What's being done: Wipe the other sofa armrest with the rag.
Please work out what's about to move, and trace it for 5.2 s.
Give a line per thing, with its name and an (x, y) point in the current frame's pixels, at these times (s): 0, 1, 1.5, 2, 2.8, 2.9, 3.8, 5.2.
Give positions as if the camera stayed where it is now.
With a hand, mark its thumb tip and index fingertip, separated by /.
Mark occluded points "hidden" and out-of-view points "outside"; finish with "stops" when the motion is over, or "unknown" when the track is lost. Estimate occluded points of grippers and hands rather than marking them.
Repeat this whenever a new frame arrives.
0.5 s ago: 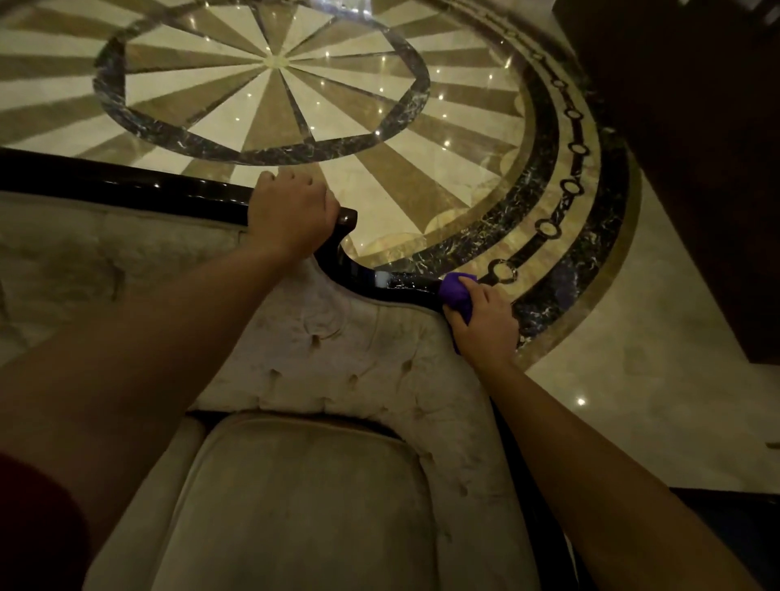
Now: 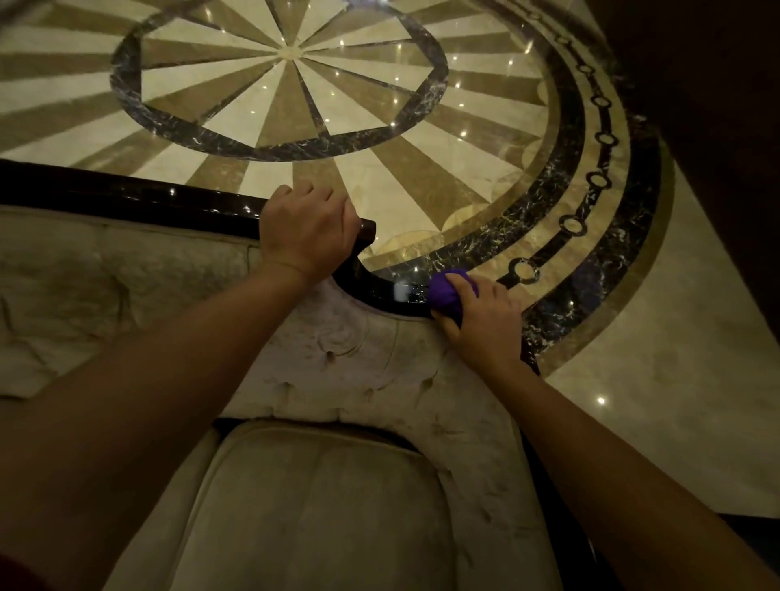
purple rag: (448, 294) (367, 271) (429, 294) (485, 314) (385, 274) (372, 268) (524, 379) outside
left hand: (343, 196)/(324, 216) (346, 193)/(328, 209) (346, 194)/(327, 208) (347, 195)/(325, 211) (346, 196)/(328, 211) (347, 197)/(328, 211) (348, 218)/(332, 213) unknown
right hand: (436, 312)/(456, 276) (346, 273)/(358, 246) (368, 239)/(358, 254) (483, 287)/(488, 287) (369, 243)/(363, 257) (375, 265)/(379, 266) (521, 367)/(535, 358) outside

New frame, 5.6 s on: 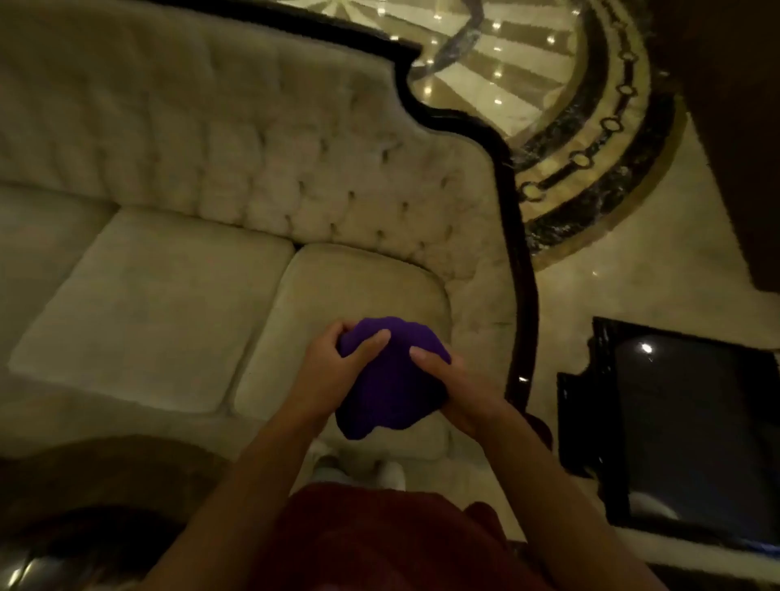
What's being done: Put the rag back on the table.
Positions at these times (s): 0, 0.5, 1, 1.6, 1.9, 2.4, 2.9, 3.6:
purple rag: (390, 375) (141, 368) outside outside outside outside outside outside
left hand: (387, 331)/(376, 331) (71, 381)/(123, 365) outside outside outside outside outside outside
right hand: (406, 349)/(398, 336) (149, 330)/(155, 327) outside outside outside outside outside outside

